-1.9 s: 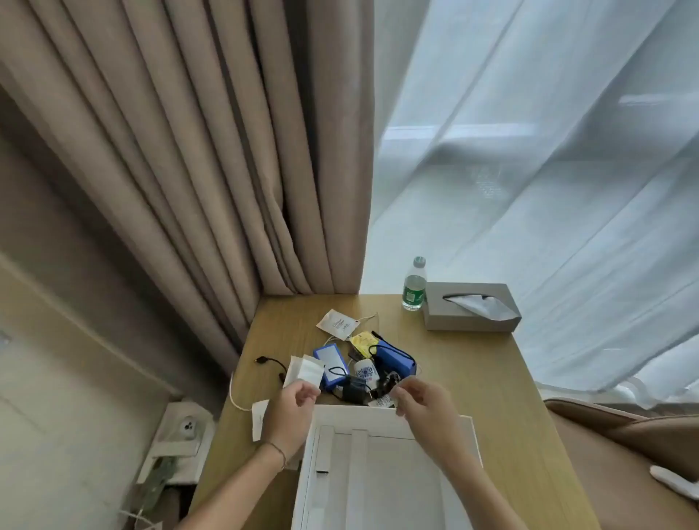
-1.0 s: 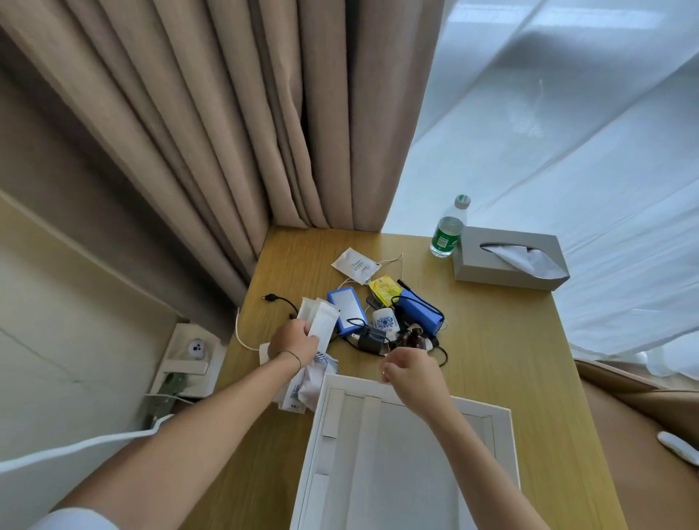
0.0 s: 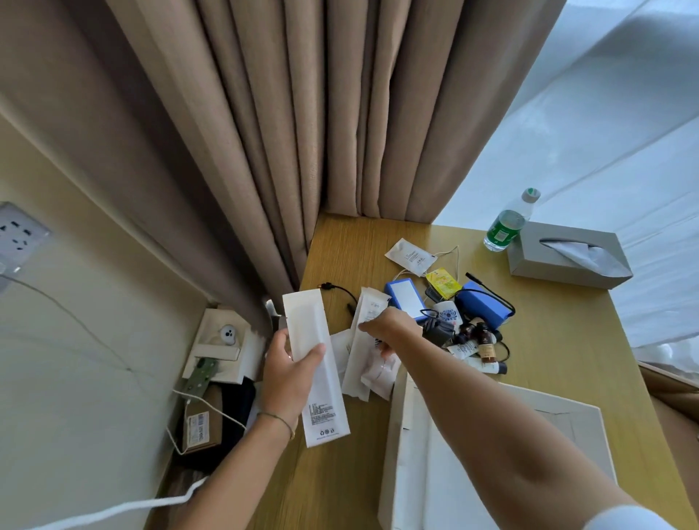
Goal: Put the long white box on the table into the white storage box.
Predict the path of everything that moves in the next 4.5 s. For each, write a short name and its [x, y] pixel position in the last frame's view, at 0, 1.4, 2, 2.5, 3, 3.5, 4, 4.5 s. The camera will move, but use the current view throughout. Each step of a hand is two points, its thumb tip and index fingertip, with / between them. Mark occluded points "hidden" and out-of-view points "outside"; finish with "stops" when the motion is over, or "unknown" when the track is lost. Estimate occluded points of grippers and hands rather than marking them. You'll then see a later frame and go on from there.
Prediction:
long white packet with printed label: [316, 366] [376, 458] [427, 487] [445, 493] [492, 496] [492, 475] [486, 498] [486, 498]
long white packet with logo: [363, 342] [490, 382] [468, 466] [462, 469] [461, 476] [459, 483] stops
left hand: [321, 342]/[304, 330] [374, 415]/[368, 399] [420, 450]/[415, 430] [439, 460]/[437, 441] [497, 466]/[483, 461] [490, 448]/[492, 449] [497, 461]/[481, 425] [398, 413]/[406, 403]
right hand: [363, 326]/[377, 330] [465, 393]/[465, 375] [467, 467]/[472, 465] [459, 467]/[479, 489] [534, 451]/[527, 462] [549, 475]/[537, 477] [539, 465]/[528, 467] [418, 373]/[410, 378]

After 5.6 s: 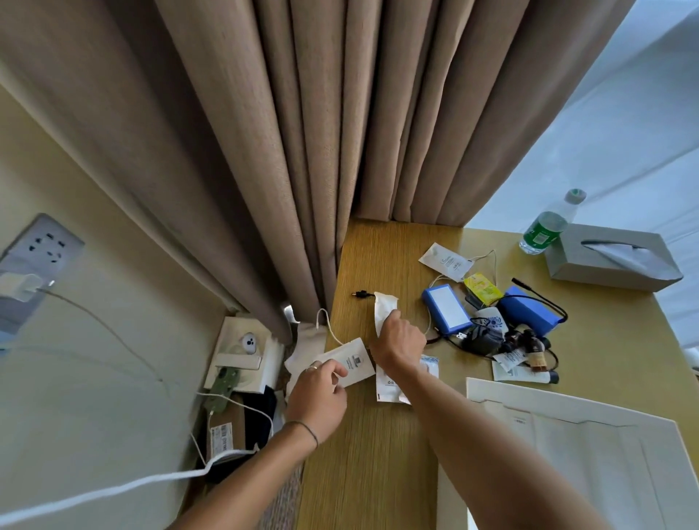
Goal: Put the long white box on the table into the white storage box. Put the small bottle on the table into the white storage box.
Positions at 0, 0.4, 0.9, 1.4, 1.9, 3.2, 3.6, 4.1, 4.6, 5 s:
long white toiletry packet: [386, 339] [392, 330] [476, 361] [608, 444] [606, 459] [695, 516] stops
white square sachet with logo: [347, 364] [350, 363] [350, 358] [414, 362] [514, 426] outside outside outside stops
white tube with black cap: [510, 358] [510, 358] [510, 358] [510, 358] [510, 358] [510, 358] [510, 358] [521, 348] [533, 336] [544, 326]
left hand: [336, 383]/[346, 373] [342, 376]/[339, 355] [349, 373]/[340, 350] [422, 371]/[409, 362] [525, 435]/[520, 416] [571, 522]/[579, 515] [572, 522]/[577, 485] [585, 441]/[598, 427] [550, 389]/[560, 385] [535, 365]/[542, 364]
right hand: [380, 339]/[391, 327] [384, 313]/[390, 310] [475, 336]/[470, 334] [599, 414]/[595, 439] [601, 471]/[603, 490] [645, 459]/[615, 455] [654, 421]/[624, 418] [554, 353]/[538, 352] [529, 350]/[524, 351] [543, 329]/[554, 348]

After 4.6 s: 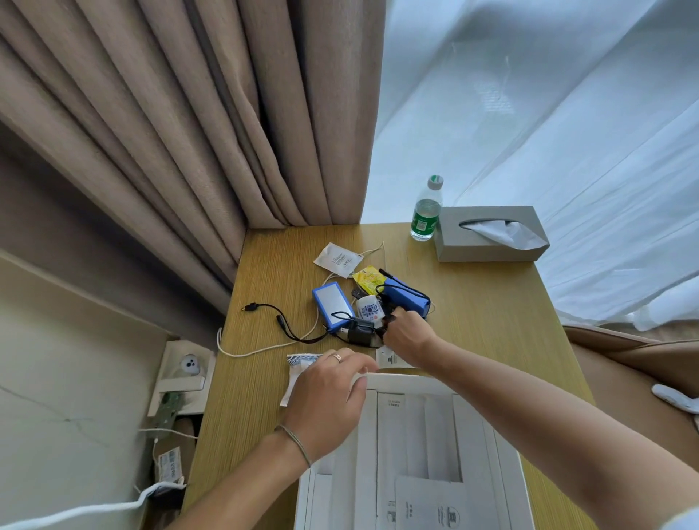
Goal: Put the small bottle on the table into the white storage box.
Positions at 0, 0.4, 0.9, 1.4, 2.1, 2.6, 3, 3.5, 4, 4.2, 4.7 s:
white tube with black cap: [394, 321] [396, 310] [467, 343] [465, 406] [444, 441] [452, 468] [451, 442] stops
white tube with black cap: [393, 360] [393, 360] [393, 360] [426, 357] [421, 351] [409, 433] [429, 438] hidden hidden hidden hidden
small brown bottle: [409, 338] [409, 338] [409, 338] [409, 338] [409, 338] [409, 338] [409, 338] [409, 338] [409, 338] [601, 401] [587, 392]
left hand: [363, 372]/[376, 366] [369, 350]/[379, 348] [406, 347]/[415, 351] [423, 360]/[421, 352] [433, 346]/[425, 328] [414, 433]/[413, 415] [433, 424]/[421, 418] [605, 372]/[613, 372] [650, 384]/[649, 380] [633, 374]/[630, 372] [618, 380]/[623, 380]
right hand: [402, 334]/[401, 336] [394, 313]/[406, 330] [458, 326]/[460, 356] [466, 387]/[470, 420] [449, 418]/[449, 429] [451, 424]/[449, 431] [590, 381]/[582, 383] [673, 428]/[666, 419] [658, 421]/[651, 408] [622, 413]/[612, 396] [586, 395]/[593, 394]

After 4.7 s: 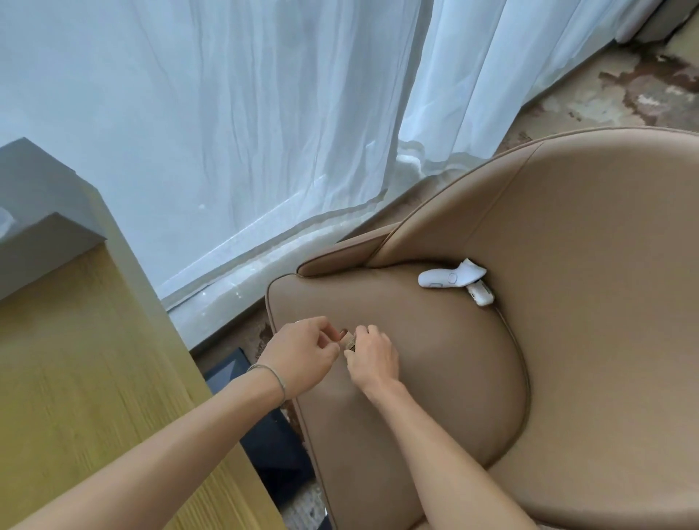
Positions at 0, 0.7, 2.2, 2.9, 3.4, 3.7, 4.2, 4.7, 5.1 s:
small brown bottle: [348, 342] [223, 400] hidden outside outside outside stops
left hand: [334, 340]/[340, 338] [104, 463]/[123, 412] outside unknown
right hand: [347, 349]/[356, 338] [166, 451]/[178, 446] unknown

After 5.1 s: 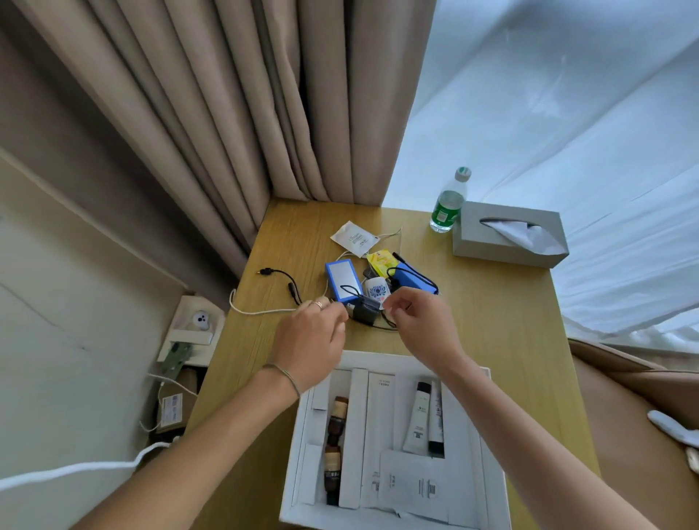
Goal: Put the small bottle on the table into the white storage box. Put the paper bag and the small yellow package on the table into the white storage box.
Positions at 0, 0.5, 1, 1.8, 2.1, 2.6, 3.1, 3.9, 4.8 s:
yellow tea bag packet: [381, 262] [376, 262] [370, 262] [376, 264] [379, 254] [393, 267] [388, 366] [386, 392] [385, 393]
white paper sachet with text: [355, 238] [355, 238] [355, 238] [362, 240] [364, 247] [358, 236] [321, 270] [353, 409] [379, 461]
left hand: [339, 320]/[344, 323] [317, 268]/[324, 263] [324, 254]/[332, 250] [346, 240]/[359, 221] [355, 245]/[373, 226] [357, 232]/[355, 230] [314, 249]/[311, 251] [350, 398]/[354, 383] [384, 421]/[387, 405]
right hand: [399, 307]/[383, 305] [382, 246]/[381, 244] [376, 262]/[380, 241] [384, 256]/[377, 252] [376, 253]/[376, 234] [386, 265]/[385, 255] [394, 367]/[385, 381] [397, 397]/[399, 411] [417, 400]/[414, 421]

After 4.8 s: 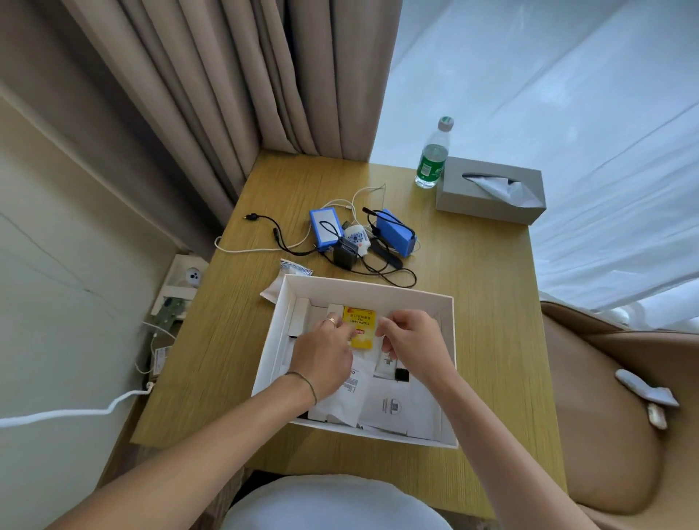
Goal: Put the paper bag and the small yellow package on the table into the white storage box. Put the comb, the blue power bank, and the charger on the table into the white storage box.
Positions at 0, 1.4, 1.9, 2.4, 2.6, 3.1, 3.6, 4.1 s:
pale packet with striped edge: [283, 280] [286, 280] [272, 247] [252, 239] [246, 241] [245, 258] [264, 276] [250, 297]
small white plug-in device with blue print: [356, 239] [356, 239] [355, 233] [352, 235] [350, 238] [351, 246] [322, 253] [323, 316]
left hand: [352, 343]/[356, 330] [295, 278]/[283, 270] [283, 251]/[277, 243] [265, 235]/[259, 228] [254, 228]/[251, 230] [245, 239]/[249, 246] [257, 256]/[264, 281] [241, 275]/[254, 291]
right hand: [381, 320]/[377, 337] [363, 232]/[360, 229] [352, 241]/[359, 238] [353, 241]/[358, 230] [345, 239]/[357, 243] [353, 258]/[357, 250] [312, 263]/[315, 254] [312, 322]/[326, 329]

